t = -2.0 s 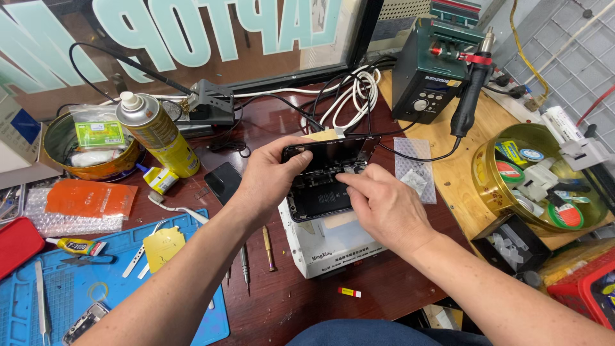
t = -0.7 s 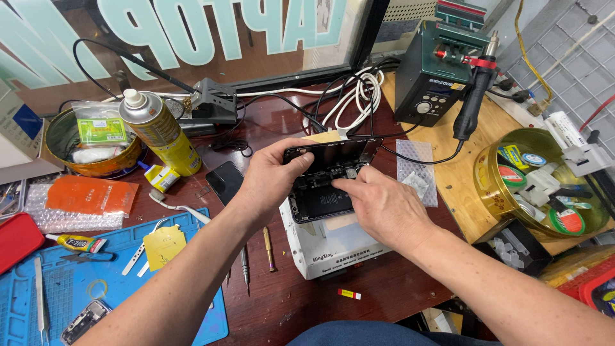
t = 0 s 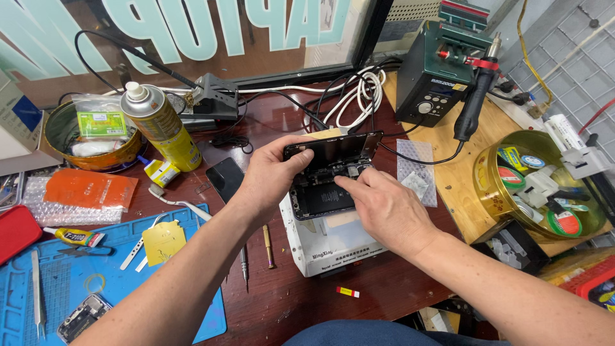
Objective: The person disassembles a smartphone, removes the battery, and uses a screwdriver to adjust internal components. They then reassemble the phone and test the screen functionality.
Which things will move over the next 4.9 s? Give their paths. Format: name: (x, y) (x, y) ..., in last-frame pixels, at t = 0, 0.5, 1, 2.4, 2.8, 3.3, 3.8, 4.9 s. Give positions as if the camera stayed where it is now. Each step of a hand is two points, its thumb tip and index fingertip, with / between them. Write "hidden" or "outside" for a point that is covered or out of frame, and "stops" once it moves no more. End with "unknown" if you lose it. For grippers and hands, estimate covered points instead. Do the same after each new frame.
black phone screen panel: (332, 150) (331, 151) (331, 152) (328, 146) (334, 136) (339, 152) (343, 153) (328, 149)
left hand: (310, 156)/(317, 146) (309, 155)/(317, 146) (310, 155)/(318, 147) (308, 150)/(316, 144) (297, 136)/(307, 128) (309, 150)/(319, 149) (310, 149)/(319, 149) (307, 155)/(311, 144)
right hand: (354, 196)/(339, 181) (355, 198)/(336, 181) (352, 188)/(346, 174) (340, 175)/(338, 176) (369, 144)/(362, 110) (374, 131)/(364, 139) (373, 133)/(362, 139) (359, 189)/(352, 177)

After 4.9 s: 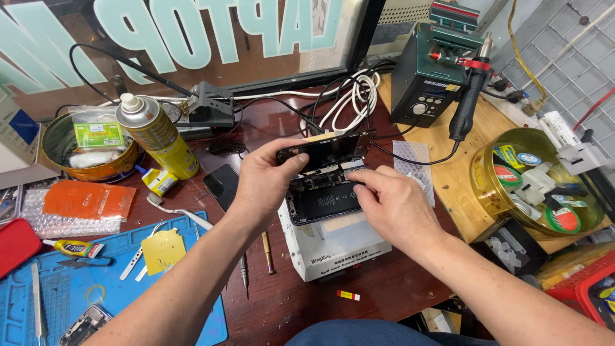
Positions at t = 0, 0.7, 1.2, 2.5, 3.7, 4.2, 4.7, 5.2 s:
right hand: (359, 190)/(352, 178) (354, 200)/(336, 186) (352, 201)/(336, 186) (353, 204)/(337, 184) (347, 200)/(335, 178) (351, 195)/(341, 176) (345, 196)/(334, 182) (347, 195)/(333, 180)

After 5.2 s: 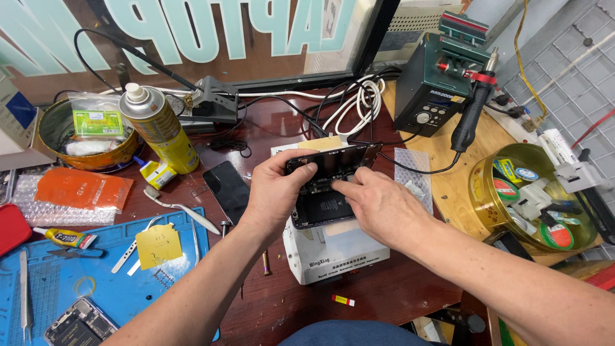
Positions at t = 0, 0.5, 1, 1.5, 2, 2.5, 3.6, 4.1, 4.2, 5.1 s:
black phone screen panel: (333, 161) (332, 156) (335, 166) (336, 173) stops
left hand: (314, 168)/(318, 157) (311, 160)/(316, 150) (311, 179)/(318, 160) (307, 187)/(314, 173) (308, 184)/(313, 170) (308, 185)/(314, 171) (308, 184)/(315, 172) (310, 184)/(316, 172) stops
right hand: (349, 201)/(335, 185) (352, 199)/(338, 183) (348, 203)/(343, 191) (344, 198)/(338, 188) (335, 204)/(327, 192) (341, 200)/(337, 189) (344, 204)/(339, 192) (336, 204)/(327, 191) stops

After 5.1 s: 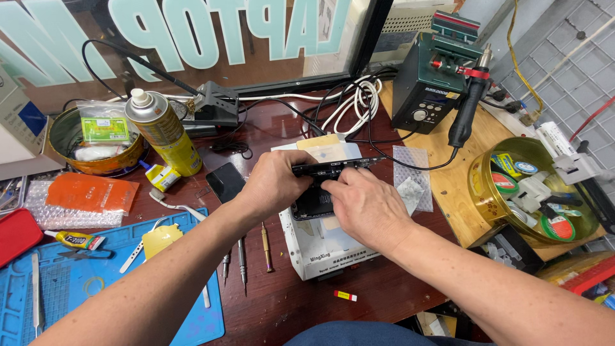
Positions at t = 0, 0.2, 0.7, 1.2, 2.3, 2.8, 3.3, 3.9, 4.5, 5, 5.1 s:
black phone screen panel: (335, 166) (335, 167) (335, 165) (335, 163) (331, 151) (331, 157) (337, 164) stops
right hand: (335, 199)/(327, 186) (332, 198)/(326, 189) (335, 200)/(331, 181) (336, 193)/(333, 180) (329, 186)/(320, 172) (339, 189)/(333, 175) (338, 194)/(328, 178) (337, 194)/(328, 184) stops

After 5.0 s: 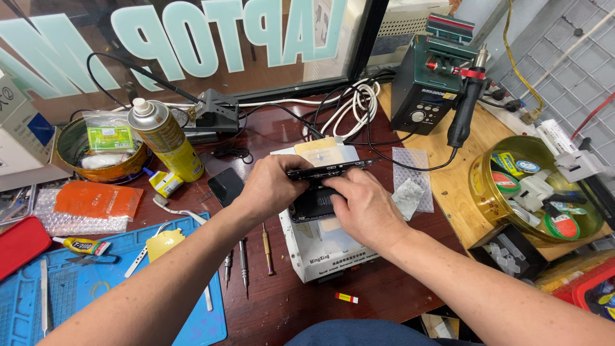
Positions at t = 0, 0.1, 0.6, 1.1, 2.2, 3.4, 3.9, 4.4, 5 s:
black phone screen panel: (331, 170) (331, 170) (331, 170) (329, 170) (328, 166) (327, 157) stops
left hand: (307, 183)/(311, 171) (305, 184)/(311, 173) (307, 183)/(312, 172) (306, 183)/(311, 171) (314, 176)/(312, 168) (311, 166)/(316, 166) stops
right hand: (335, 199)/(328, 185) (336, 198)/(327, 186) (334, 199)/(330, 186) (333, 199)/(323, 188) (335, 210)/(327, 194) (343, 202)/(342, 202) (346, 199)/(341, 185) stops

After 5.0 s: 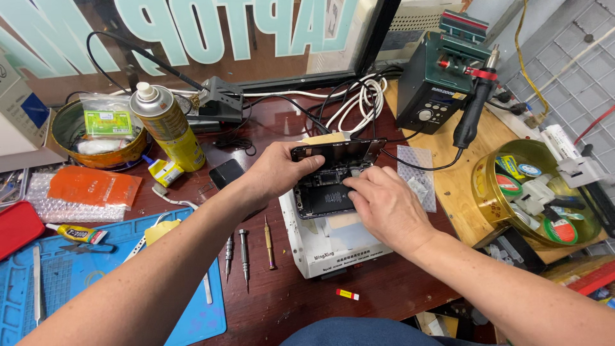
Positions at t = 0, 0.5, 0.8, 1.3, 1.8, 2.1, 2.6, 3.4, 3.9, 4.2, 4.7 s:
black phone screen panel: (338, 153) (338, 151) (337, 153) (340, 159) (343, 161) (343, 166) (341, 176) (336, 181) (335, 177) (337, 148) (336, 146)
smartphone body with battery: (333, 194) (333, 194) (333, 194) (333, 194) (333, 194) (333, 194) (347, 183) (344, 184) (343, 180) (345, 150) (346, 145)
left hand: (322, 160)/(328, 160) (321, 159)/(324, 163) (321, 148)/(325, 157) (324, 148)/(320, 164) (326, 153)/(322, 167) (330, 158)/(325, 174) (319, 211)/(323, 162) (319, 206)/(331, 148) (314, 203)/(333, 147) (310, 169)/(295, 105) (298, 118)/(363, 115)
right hand: (353, 197)/(347, 183) (362, 192)/(351, 181) (359, 198)/(348, 187) (386, 200)/(373, 182) (362, 199)/(339, 183) (380, 206)/(367, 193) (364, 187)/(360, 151) (360, 203)/(338, 156) (355, 201)/(348, 162) (351, 183)/(342, 132) (351, 130)/(347, 110)

